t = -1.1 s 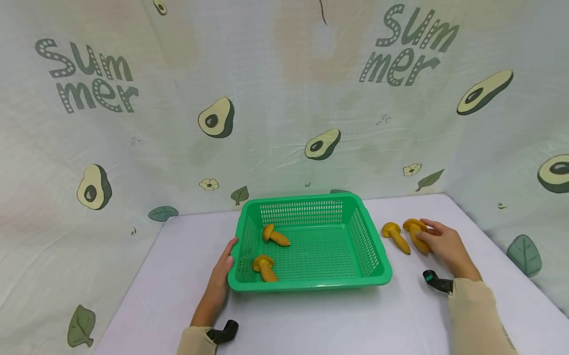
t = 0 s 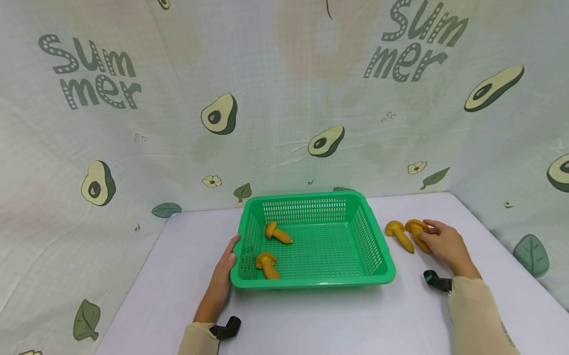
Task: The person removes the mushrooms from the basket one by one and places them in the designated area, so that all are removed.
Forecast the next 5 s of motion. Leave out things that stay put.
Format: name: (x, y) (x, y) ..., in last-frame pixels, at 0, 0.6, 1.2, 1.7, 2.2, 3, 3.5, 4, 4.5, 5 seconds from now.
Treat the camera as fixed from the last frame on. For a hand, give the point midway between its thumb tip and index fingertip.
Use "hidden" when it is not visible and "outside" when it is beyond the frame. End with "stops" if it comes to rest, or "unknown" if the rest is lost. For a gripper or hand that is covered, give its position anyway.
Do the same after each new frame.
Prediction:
right hand: (429, 229) (430, 228) (433, 228) (435, 229) (430, 230) (428, 230) (438, 228) (434, 221) (419, 216) (409, 213)

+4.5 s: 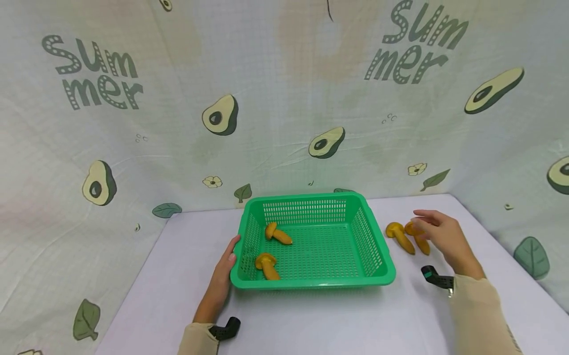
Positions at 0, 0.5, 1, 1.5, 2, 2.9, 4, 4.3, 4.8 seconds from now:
right hand: (419, 217) (409, 214) (400, 213) (392, 214) (383, 211) (342, 200) (294, 216) (283, 221) (272, 236)

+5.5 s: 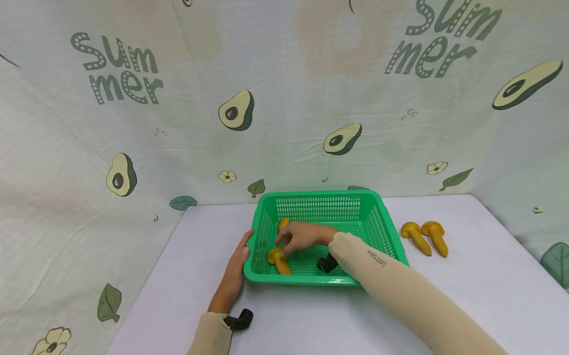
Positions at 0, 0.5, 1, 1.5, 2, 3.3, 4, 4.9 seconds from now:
yellow toy mushroom: (280, 261) (280, 262) (280, 263) (281, 264) (280, 258) (282, 239) (289, 229) (299, 219)
right hand: (279, 255) (280, 258) (279, 262) (281, 261) (279, 253) (280, 232) (287, 222) (296, 210)

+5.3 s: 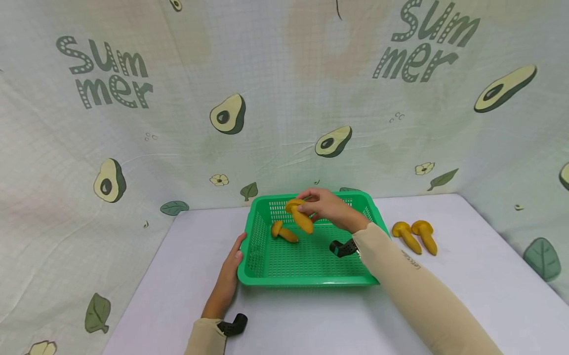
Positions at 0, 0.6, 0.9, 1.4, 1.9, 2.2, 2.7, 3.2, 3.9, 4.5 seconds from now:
yellow toy mushroom: (300, 215) (313, 209) (317, 208) (328, 205) (342, 201) (354, 203) (370, 212) (381, 217) (397, 227) (408, 237)
right hand: (298, 206) (311, 198) (317, 197) (327, 193) (342, 190) (355, 192) (373, 199) (386, 206) (404, 214) (416, 224)

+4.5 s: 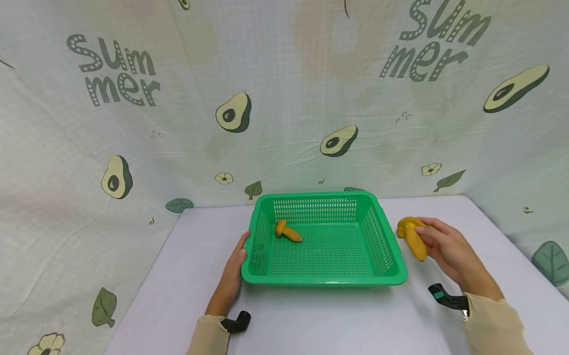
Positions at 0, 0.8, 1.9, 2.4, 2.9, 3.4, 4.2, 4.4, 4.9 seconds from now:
yellow toy mushroom: (413, 238) (425, 249) (434, 270) (432, 271) (432, 269) stops
right hand: (422, 225) (432, 238) (440, 255) (438, 258) (439, 257) (440, 255) (442, 256) (443, 257) (454, 251)

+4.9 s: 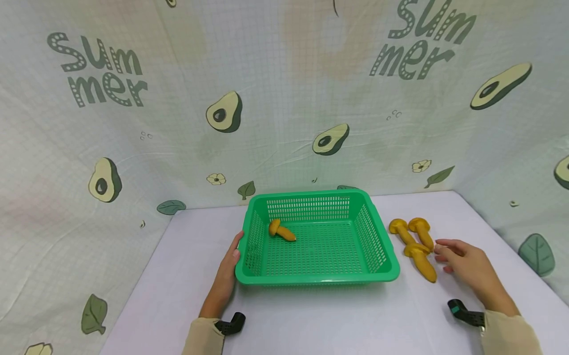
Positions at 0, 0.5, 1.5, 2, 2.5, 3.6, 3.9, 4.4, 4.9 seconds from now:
right hand: (444, 246) (435, 236) (410, 232) (393, 225) (368, 215) (331, 206) (328, 206) (319, 204) (308, 210)

